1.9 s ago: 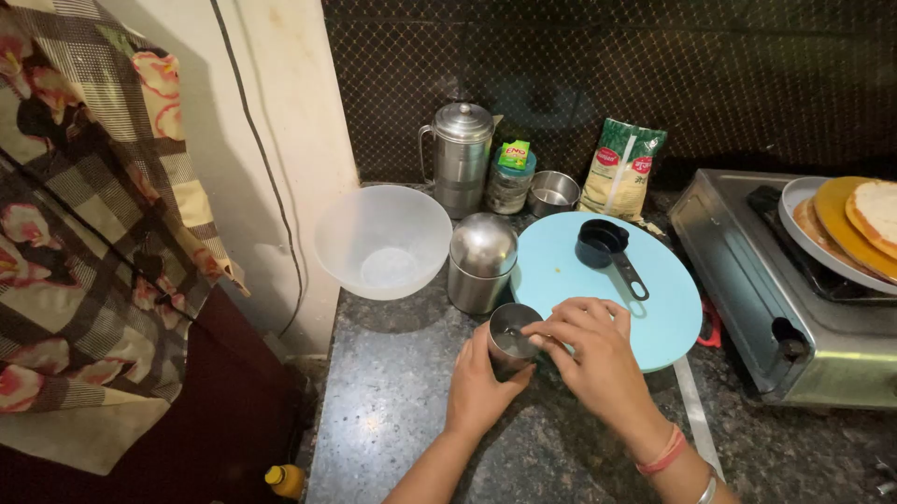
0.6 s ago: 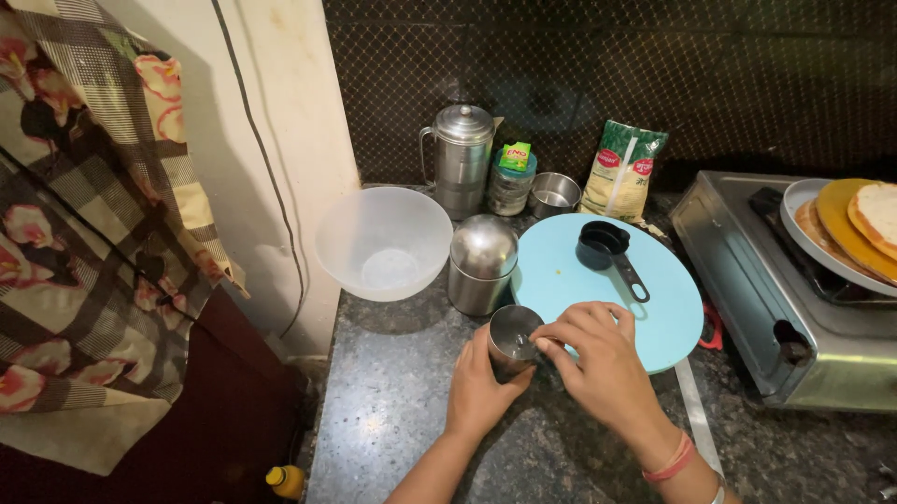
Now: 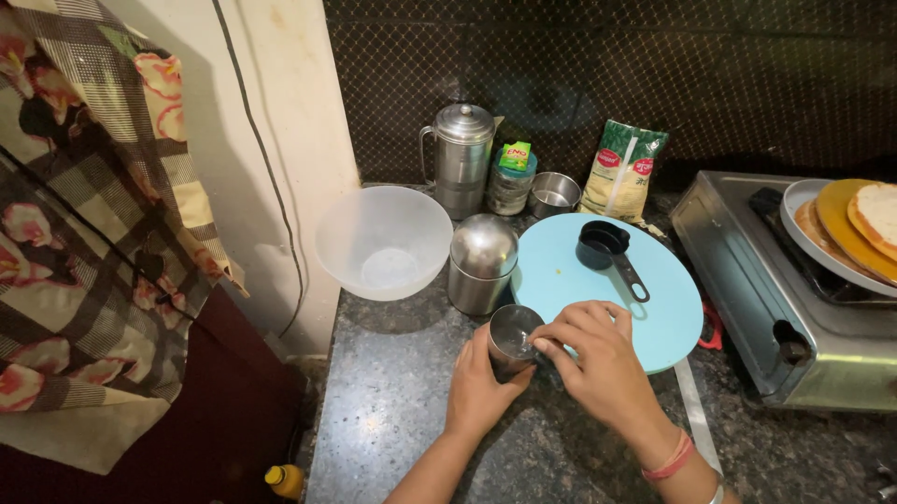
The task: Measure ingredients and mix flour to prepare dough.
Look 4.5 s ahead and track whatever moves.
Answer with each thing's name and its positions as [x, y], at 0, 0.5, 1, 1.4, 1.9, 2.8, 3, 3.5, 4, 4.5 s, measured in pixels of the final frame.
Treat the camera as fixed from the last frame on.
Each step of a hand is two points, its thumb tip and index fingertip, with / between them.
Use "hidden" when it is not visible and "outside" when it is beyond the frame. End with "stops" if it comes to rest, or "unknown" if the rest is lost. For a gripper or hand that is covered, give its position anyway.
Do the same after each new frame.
steel spoon: [528, 337] [528, 337] [529, 338] [527, 341] [525, 344] [525, 337] [530, 339] [526, 341] [524, 339] [553, 332]
right hand: [540, 345]/[538, 341] [541, 345]/[540, 339] [543, 341]/[542, 338] [536, 346]/[532, 338] [533, 348]/[529, 338] [541, 342]/[540, 337] [540, 344]/[540, 339] [536, 344]/[535, 337] [534, 348]/[529, 337] [573, 314]/[561, 321]

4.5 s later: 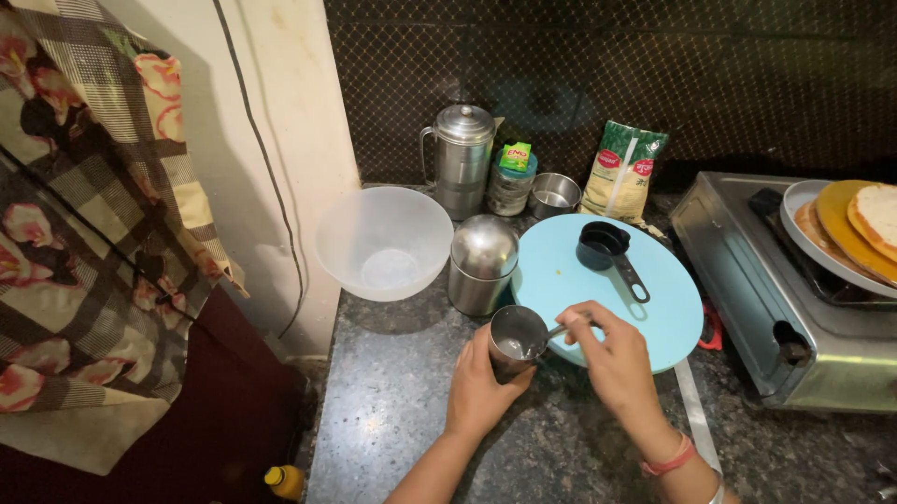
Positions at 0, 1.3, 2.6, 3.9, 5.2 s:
steel spoon: [552, 333] [565, 312] [568, 318] hidden hidden
left hand: [532, 374]/[499, 321] [532, 373]/[498, 321] [531, 373]/[498, 322] [541, 370]/[501, 306] [513, 339]/[507, 298]
right hand: [573, 315]/[561, 322] [614, 299]/[596, 301] [621, 303]/[602, 311] [521, 323]/[525, 308] [508, 336]/[510, 307]

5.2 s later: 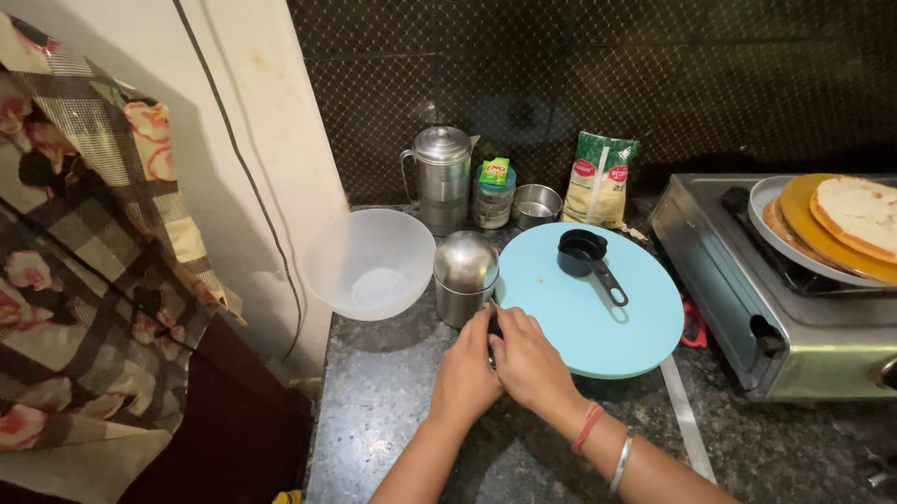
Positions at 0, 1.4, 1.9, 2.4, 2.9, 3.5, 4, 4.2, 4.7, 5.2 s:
small steel tumbler: [493, 344] [506, 337] stops
steel spoon: hidden [521, 340] [523, 339] [523, 339] [527, 337] [541, 317] [552, 298] [553, 297] [545, 307] [524, 344]
left hand: [497, 342]/[489, 304] [524, 356]/[497, 313] [533, 358]/[497, 314] [540, 360]/[500, 314] stops
right hand: [493, 340]/[493, 312] [514, 346]/[509, 337] [528, 336]/[522, 330] [528, 336]/[520, 331] [529, 331]/[520, 327] [580, 287]/[561, 295] [598, 274]/[577, 280] [599, 272]/[578, 279] [572, 296]/[556, 297] [532, 343]/[527, 337]

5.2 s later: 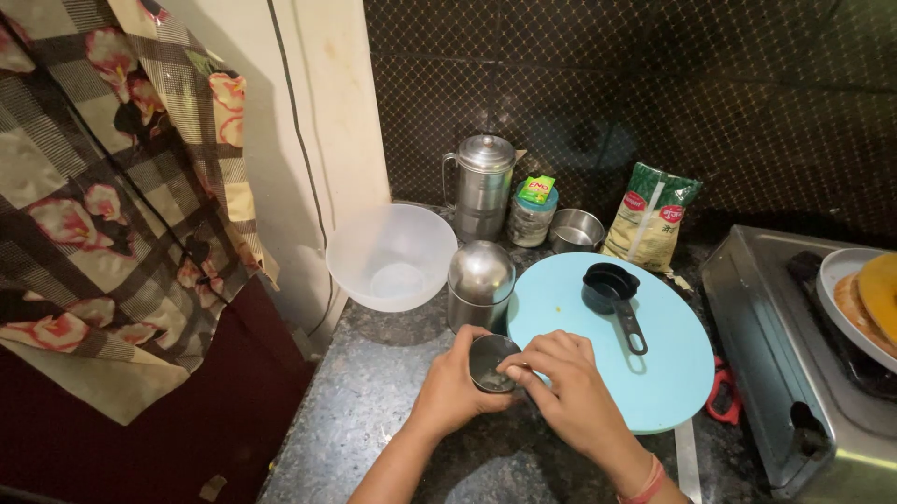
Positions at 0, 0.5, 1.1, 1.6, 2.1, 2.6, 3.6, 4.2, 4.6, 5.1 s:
steel spoon: [505, 374] [503, 375] [503, 369] [503, 370] [537, 355] [550, 335] [510, 359] [532, 366] [533, 352] [547, 332]
left hand: [520, 396]/[487, 336] [522, 396]/[490, 338] [517, 399]/[490, 342] [516, 404]/[489, 345] [516, 403]/[491, 346] [515, 405]/[490, 343] [499, 403]/[486, 339] [494, 398]/[488, 339] [502, 391]/[477, 334] [513, 393]/[481, 333]
right hand: [512, 375]/[510, 368] [512, 376]/[510, 369] [511, 374]/[506, 364] [510, 371]/[506, 363] [569, 334]/[556, 338] [604, 319]/[584, 321] [524, 366]/[517, 352] [551, 356]/[541, 356] [578, 341]/[562, 352] [598, 323]/[583, 326]

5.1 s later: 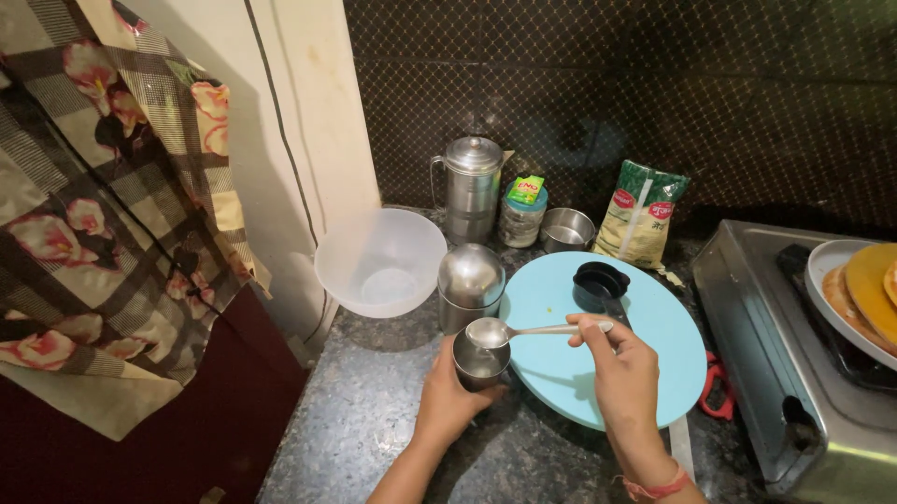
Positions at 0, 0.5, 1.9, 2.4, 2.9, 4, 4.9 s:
steel spoon: [535, 330] [544, 320] [488, 360] [480, 361] [476, 359] [465, 361] [476, 353]
left hand: [504, 393]/[471, 334] [504, 389]/[471, 331] [496, 397]/[465, 341] [498, 398]/[467, 340] [492, 400]/[463, 344] stops
right hand: [584, 320]/[571, 323] [589, 313]/[578, 314] [497, 372]/[492, 359] [485, 369]/[480, 358] [489, 362]/[487, 357] [473, 364]/[474, 354] [487, 355]/[488, 351]

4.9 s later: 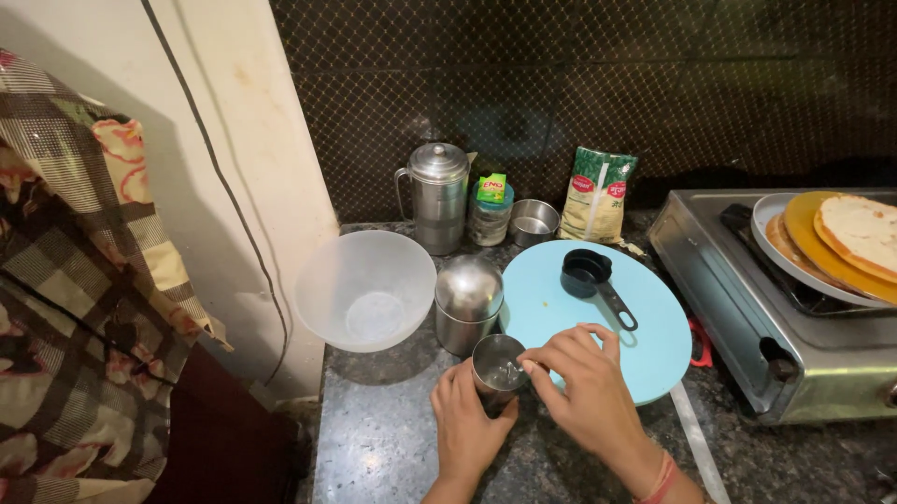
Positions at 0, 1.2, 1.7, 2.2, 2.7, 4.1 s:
steel spoon: [516, 367] [542, 360] [550, 351] [564, 334] [567, 328] [551, 346]
right hand: [528, 367]/[527, 362] [570, 342]/[558, 344] [604, 337]/[585, 338] [620, 323]/[602, 320] [621, 324]/[609, 315] [605, 327]/[587, 329]

